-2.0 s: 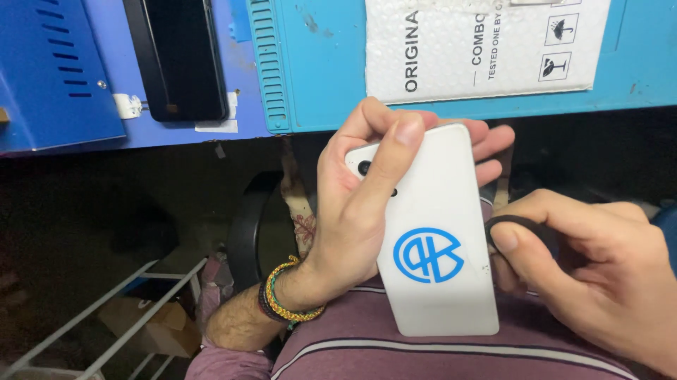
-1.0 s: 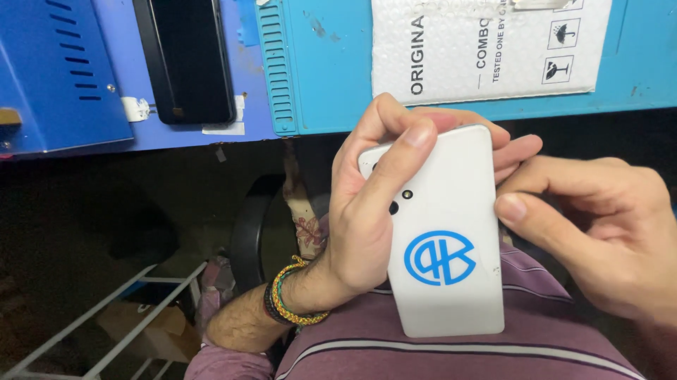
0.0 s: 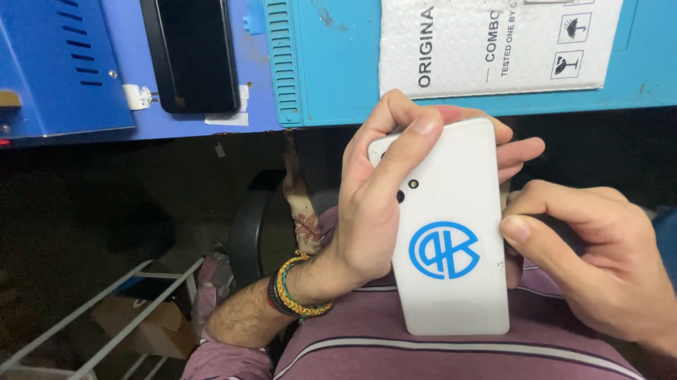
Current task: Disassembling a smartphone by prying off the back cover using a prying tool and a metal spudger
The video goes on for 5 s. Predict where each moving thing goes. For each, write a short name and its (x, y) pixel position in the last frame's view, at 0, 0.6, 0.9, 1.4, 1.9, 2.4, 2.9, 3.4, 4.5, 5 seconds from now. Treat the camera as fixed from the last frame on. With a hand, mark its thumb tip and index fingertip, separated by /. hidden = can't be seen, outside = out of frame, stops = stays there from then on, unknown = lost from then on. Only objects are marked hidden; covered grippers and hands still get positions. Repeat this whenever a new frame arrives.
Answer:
white smartphone with blue logo: (445, 225) (446, 221) (448, 223) (447, 229) (441, 223) (445, 193) outside outside outside outside
flat dark prying tool: (550, 227) (554, 230) (557, 224) (556, 215) (550, 219) (547, 203) outside (546, 11) outside outside
left hand: (437, 118)/(453, 140) (438, 120)/(455, 139) (439, 122)/(456, 137) (437, 129)/(447, 146) (436, 120)/(453, 140) (394, 122)/(460, 85) outside outside outside outside
right hand: (508, 219)/(511, 258) (510, 217)/(518, 245) (510, 212)/(517, 239) (510, 202)/(506, 226) (502, 208)/(506, 249) (511, 187)/(512, 221) outside outside/(515, 22) outside outside

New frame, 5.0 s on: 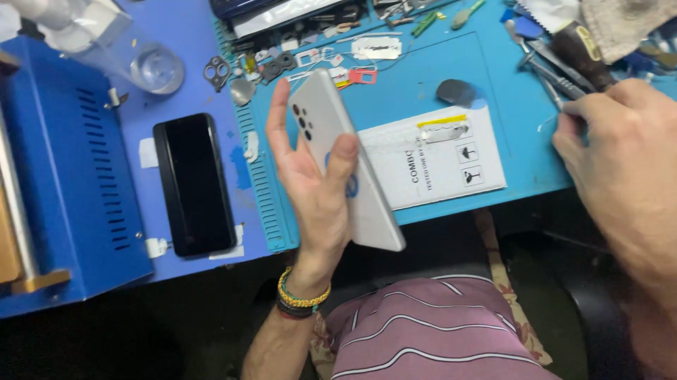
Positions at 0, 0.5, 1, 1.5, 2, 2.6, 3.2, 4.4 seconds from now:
white smartphone with blue logo: (346, 160) (346, 157) (343, 155) (335, 157) (333, 164) (337, 166) (341, 158) (362, 176)
metal spudger: (550, 90) (596, 178) (472, 135) (469, 151) (469, 142) (462, 127) (455, 106) (417, 123)
black precision screwdriver: (561, 82) (512, 168) (512, 168) (512, 168) (512, 168) (512, 168) (512, 168) hidden
left hand: (347, 139)/(283, 87) (338, 137)/(292, 100) (339, 136)/(292, 99) (340, 137)/(277, 94) (346, 140)/(292, 96) (348, 143)/(298, 96) (333, 138)/(281, 92) (338, 171)/(346, 164)
right hand: (567, 115)/(573, 111) (659, 143)/(618, 133) (438, 130)/(442, 124) (422, 137)/(430, 140) (427, 135)/(439, 140) (421, 129)/(447, 125) (415, 110)/(436, 109) (406, 128)/(411, 136)

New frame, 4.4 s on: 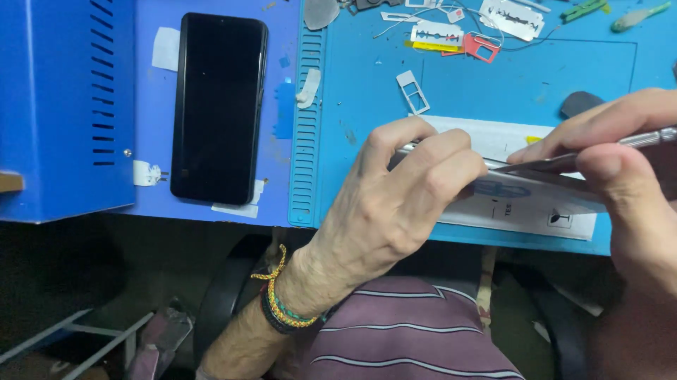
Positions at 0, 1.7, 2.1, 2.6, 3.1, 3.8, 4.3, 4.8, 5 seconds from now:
white smartphone with blue logo: (497, 185) (491, 165) (493, 166) (496, 167) (502, 166) (504, 172) (509, 172) (512, 173) (514, 173)
metal spudger: (629, 144) hidden hidden (583, 196) (583, 172) (578, 135) (585, 131) (598, 133) (606, 130)
left hand: (460, 165)/(476, 160) (464, 144)/(477, 150) (463, 144)/(478, 153) (464, 146)/(480, 154) (473, 172)/(495, 116) (490, 198)/(489, 129) (496, 199)/(492, 127) stops
right hand: (589, 142)/(564, 150) (607, 211)/(555, 187) (605, 229)/(550, 189) (601, 191)/(562, 197) (611, 156)/(569, 173) (589, 117)/(564, 140) (594, 104)/(554, 137) (632, 102)/(585, 123) (629, 103)/(593, 120)

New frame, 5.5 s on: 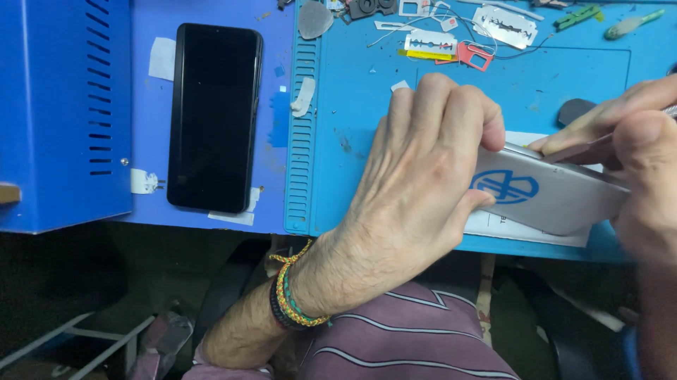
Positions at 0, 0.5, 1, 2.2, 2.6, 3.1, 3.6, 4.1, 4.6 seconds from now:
metal spudger: (611, 137) (610, 143) (597, 142) (629, 121) (630, 127) (597, 144) (628, 132) (639, 131) (639, 175)
left hand: (495, 207)/(484, 141) (491, 205)/(483, 142) (487, 204)/(484, 143) (487, 205)/(484, 140) (488, 207)/(482, 140) (486, 207)/(484, 140) (484, 206)/(483, 139) (487, 205)/(503, 135) (490, 170)/(507, 167)
right hand: (638, 111)/(585, 130) (629, 115)/(552, 148) (604, 122)/(540, 147) (587, 116)/(522, 148) (584, 122)/(570, 131) (613, 111)/(558, 143) (598, 111)/(551, 147) (577, 124)/(584, 131) (607, 157)/(556, 188)

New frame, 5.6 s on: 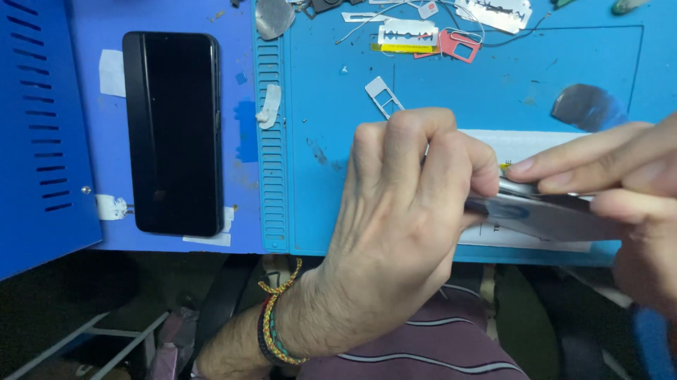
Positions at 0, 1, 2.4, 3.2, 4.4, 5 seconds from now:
white smartphone with blue logo: (499, 205) (506, 198) (525, 202) stops
metal spudger: (592, 194) outside outside outside outside outside
left hand: (472, 200)/(481, 174) (482, 224)/(490, 171) (487, 218)/(539, 172) (456, 216)/(536, 185) (485, 219)/(534, 184) (487, 225)/(534, 185)
right hand: (607, 182)/(553, 191) (613, 149)/(543, 167) (619, 138)/(608, 166) (626, 145)/(557, 168) (612, 158)/(551, 170) (637, 152)/(572, 165)

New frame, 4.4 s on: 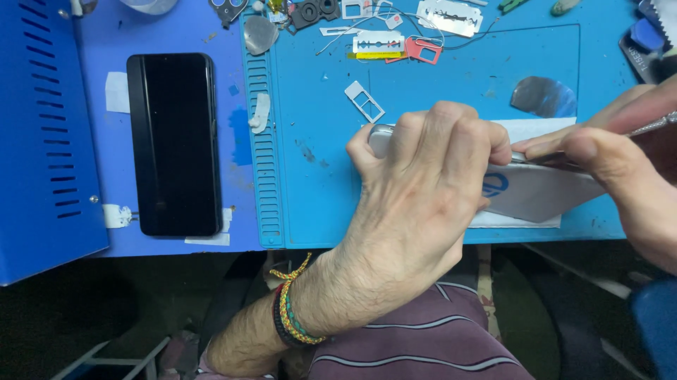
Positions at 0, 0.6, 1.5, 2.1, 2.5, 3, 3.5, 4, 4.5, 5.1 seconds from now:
white smartphone with blue logo: (491, 176) (492, 177) (494, 178) (490, 182) (492, 181) (491, 184) (492, 182) (487, 176) (469, 173) (465, 182)
metal spudger: (635, 132) (640, 132) (653, 136) (609, 162) (615, 159) (605, 166) (653, 143) (645, 109) (634, 82) (633, 121)
left hand: (462, 200)/(495, 158) (464, 204)/(495, 160) (466, 206)/(496, 162) (469, 212)/(492, 165) (473, 215)/(496, 157) (468, 218)/(495, 164) (470, 217)/(495, 163) (495, 206)/(544, 152) (490, 221)/(520, 139) (484, 236)/(503, 157)
right hand: (570, 138)/(523, 156) (587, 129)/(537, 148) (599, 127)/(540, 144) (620, 151)/(561, 148) (656, 187)/(581, 147) (601, 144)/(556, 157) (598, 144)/(554, 156) (582, 121)/(564, 129) (556, 109)/(582, 97) (548, 134)/(565, 137)

